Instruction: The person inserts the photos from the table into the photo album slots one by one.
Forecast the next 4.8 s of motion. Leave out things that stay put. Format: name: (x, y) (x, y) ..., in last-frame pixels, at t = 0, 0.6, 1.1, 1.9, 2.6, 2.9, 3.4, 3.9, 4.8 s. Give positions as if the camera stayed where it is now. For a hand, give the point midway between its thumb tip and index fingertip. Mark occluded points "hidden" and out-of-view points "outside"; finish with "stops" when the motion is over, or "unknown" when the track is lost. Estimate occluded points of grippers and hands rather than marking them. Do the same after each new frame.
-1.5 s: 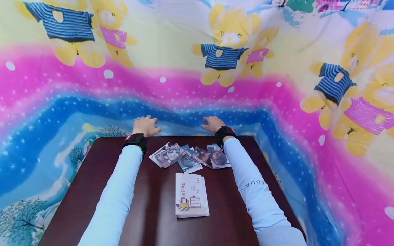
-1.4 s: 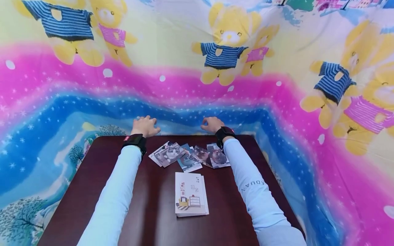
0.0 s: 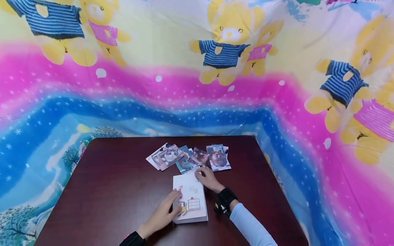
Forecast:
white photo album: (190, 197) (180, 199) (171, 201) stops
left hand: (181, 199) (154, 179) (148, 192) (151, 193) (157, 167) (158, 162) stops
right hand: (195, 173) (165, 200) (183, 197) stops

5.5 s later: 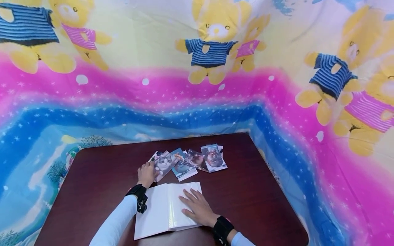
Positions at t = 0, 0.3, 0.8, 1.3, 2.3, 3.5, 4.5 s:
gray and white cat photo: (164, 165) (164, 165) (161, 164) (157, 160) (172, 171) (183, 174) (179, 163)
left hand: (156, 168) (156, 167) (153, 162) (150, 157) (162, 178) (169, 187) (183, 197)
right hand: (181, 204) (181, 204) (181, 204) (181, 204) (185, 184) (193, 171) (187, 162)

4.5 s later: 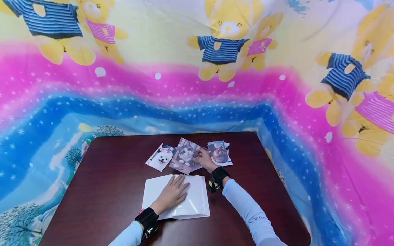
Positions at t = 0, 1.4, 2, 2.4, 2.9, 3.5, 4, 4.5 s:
gray and white cat photo: (185, 156) (188, 159) (188, 159) (188, 160) (188, 160) (189, 162) (187, 163) (185, 164)
left hand: (188, 189) (188, 188) (188, 188) (188, 188) (188, 187) (188, 187) (188, 187) (191, 203)

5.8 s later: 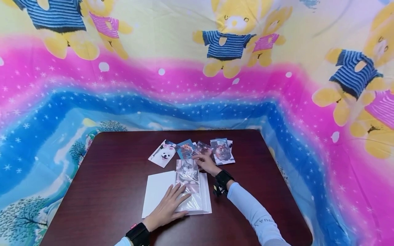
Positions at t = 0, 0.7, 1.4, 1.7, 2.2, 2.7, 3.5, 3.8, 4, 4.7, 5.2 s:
gray and white cat photo: (188, 176) (188, 183) (187, 189) (188, 189) (176, 185) hidden hidden hidden hidden hidden hidden
left hand: (190, 204) (189, 203) (189, 203) (188, 198) (175, 174) (163, 173) (156, 185) (157, 184) (156, 180) (157, 158) (156, 160)
right hand: (194, 160) (193, 166) (191, 173) (192, 168) (181, 171) (169, 181) (194, 181) (196, 183) stops

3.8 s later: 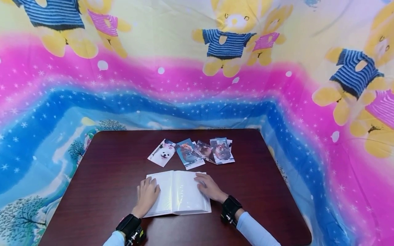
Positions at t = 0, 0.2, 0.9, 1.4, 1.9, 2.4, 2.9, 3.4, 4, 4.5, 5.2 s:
white dog photo: (163, 152) (163, 152) (163, 153) (161, 155) (161, 155) (164, 150) (179, 157) (182, 164) (182, 172) (184, 175) (187, 169)
left hand: (156, 183) (156, 180) (156, 158) (155, 160) (151, 159) (154, 157) (168, 165) (171, 172) (170, 169) (173, 171) (174, 173)

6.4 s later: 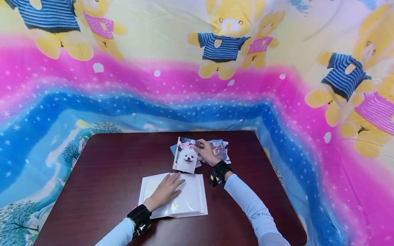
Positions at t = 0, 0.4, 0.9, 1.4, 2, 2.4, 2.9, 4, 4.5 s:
white dog photo: (187, 155) (186, 154) (184, 153) (186, 159) (185, 161) (186, 161) (185, 166) (184, 178) (184, 181)
right hand: (194, 145) (194, 144) (194, 147) (194, 148) (193, 150) (193, 149) (190, 151) (187, 161) (186, 164)

